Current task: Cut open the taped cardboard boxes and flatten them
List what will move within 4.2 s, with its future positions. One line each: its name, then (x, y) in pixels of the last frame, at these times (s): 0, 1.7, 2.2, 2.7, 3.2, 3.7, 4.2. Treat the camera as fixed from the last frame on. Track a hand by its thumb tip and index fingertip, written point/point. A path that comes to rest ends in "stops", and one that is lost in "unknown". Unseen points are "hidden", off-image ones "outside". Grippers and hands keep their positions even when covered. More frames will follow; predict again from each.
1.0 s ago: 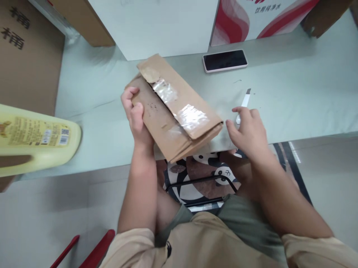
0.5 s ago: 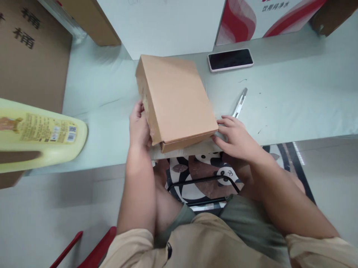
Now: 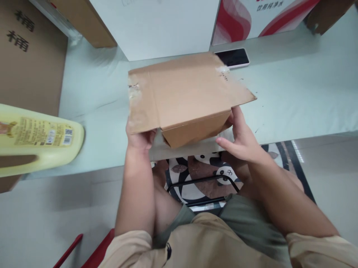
brown cardboard box with clear tape: (187, 98) (187, 119) (174, 103) (191, 124) (219, 124) (223, 132) (222, 132)
right hand: (215, 138)/(218, 102) (255, 110)/(237, 108) (242, 107)/(240, 105) (255, 104)/(240, 114) (240, 115)/(236, 115) (243, 116)/(234, 121) (250, 114)/(234, 121)

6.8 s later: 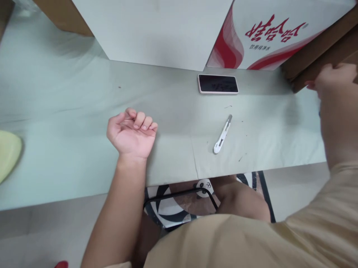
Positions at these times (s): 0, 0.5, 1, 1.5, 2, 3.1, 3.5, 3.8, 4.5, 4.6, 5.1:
brown cardboard box with clear tape: hidden (322, 55) (313, 65) stops
brown cardboard box with printed zipper seam: (66, 16) (66, 16) (66, 16) (66, 16) outside (185, 129) (214, 138) (214, 149) (240, 159) (230, 152) (221, 146)
left hand: (122, 106)/(129, 119) (121, 105)/(131, 120) (63, 109)/(88, 131) outside outside (87, 127)/(118, 117) (126, 151)/(153, 147) (129, 195)/(154, 176) (214, 249)/(206, 207) (212, 239)/(201, 198) (215, 192)/(175, 141)

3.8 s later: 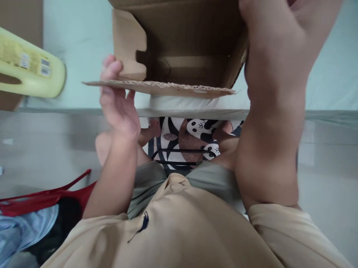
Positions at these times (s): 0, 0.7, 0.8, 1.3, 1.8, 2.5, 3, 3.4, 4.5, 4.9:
brown cardboard box with printed zipper seam: (176, 48) (196, 48) (193, 48) (193, 56) (197, 65) (200, 67) (200, 68) (199, 68) (178, 40) (175, 54)
left hand: (94, 80)/(113, 68) (141, 117)/(152, 99) (139, 108)/(151, 94) (145, 65)/(113, 13) (150, 68)/(152, 53) (159, 79)/(159, 53) (161, 77)/(162, 52) (157, 82)/(159, 55) (152, 77)/(175, 88) (143, 87)/(140, 82)
right hand: outside (282, 10)/outside (256, 32)/(261, 7) (236, 42)/outside (257, 40)/(253, 13) (261, 32)/(243, 22) (255, 38)/(238, 28) (280, 15)/(240, 16) (247, 42)/(219, 18) (200, 80)/(193, 54)

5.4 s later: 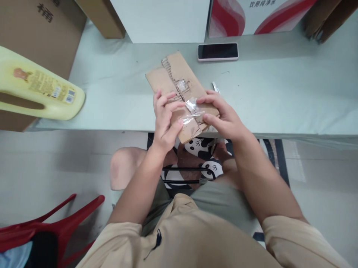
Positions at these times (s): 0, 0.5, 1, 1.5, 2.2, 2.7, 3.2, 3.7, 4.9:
brown cardboard box with printed zipper seam: (180, 95) (182, 95) (182, 94) (180, 93) (180, 94) (181, 94) (187, 98) stops
white utility knife: (215, 88) (215, 88) (215, 88) (215, 88) (215, 88) (215, 88) (215, 88) (215, 88) (272, 73)
left hand: (183, 122)/(184, 109) (180, 124)/(183, 116) (185, 128)/(179, 113) (187, 129)/(199, 114) (183, 134)/(188, 123) (184, 134)/(190, 124) (189, 82)/(187, 72) (188, 85)/(190, 69) (186, 92)/(190, 78)
right hand: (200, 119)/(194, 104) (202, 118)/(195, 105) (203, 116)/(196, 103) (205, 111)/(199, 103) (201, 115)/(192, 116) (200, 116)/(192, 120) (205, 108)/(198, 101) (222, 101)/(225, 95) (302, 51)/(281, 73)

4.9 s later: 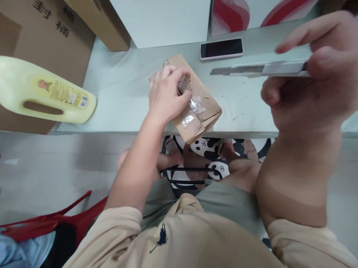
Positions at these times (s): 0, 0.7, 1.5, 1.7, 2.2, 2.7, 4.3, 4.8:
white utility knife: (268, 69) (248, 99) (240, 105) (242, 108) (244, 109) (252, 110) (300, 73) (303, 73)
left hand: (188, 92)/(191, 78) (184, 97)/(192, 78) (185, 97)/(195, 78) (185, 97)/(193, 78) (184, 97)/(193, 78) (184, 93)/(193, 78) (198, 101)/(206, 106) (199, 105)/(210, 107)
right hand: (303, 42)/(282, 68) (217, 103)/(218, 111) (216, 110)/(214, 116) (222, 113)/(216, 119) (221, 114)/(218, 119) (228, 113)/(222, 120) (292, 72)/(262, 74) (287, 67)/(261, 74)

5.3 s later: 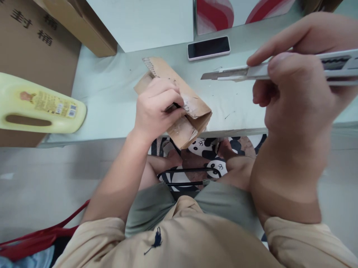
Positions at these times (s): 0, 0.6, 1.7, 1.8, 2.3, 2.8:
white utility knife: (279, 70) (270, 72) (221, 85) (227, 83) (221, 92) (221, 92)
left hand: (184, 103)/(179, 108) (183, 106)/(191, 113) (170, 108)/(170, 109) (172, 117)/(171, 118) (174, 127)/(182, 127) (175, 123)/(186, 121)
right hand: (270, 65)/(242, 72) (259, 71)/(230, 80) (207, 114)/(211, 83) (207, 116)/(216, 87) (206, 106)/(213, 90) (200, 96)/(197, 86)

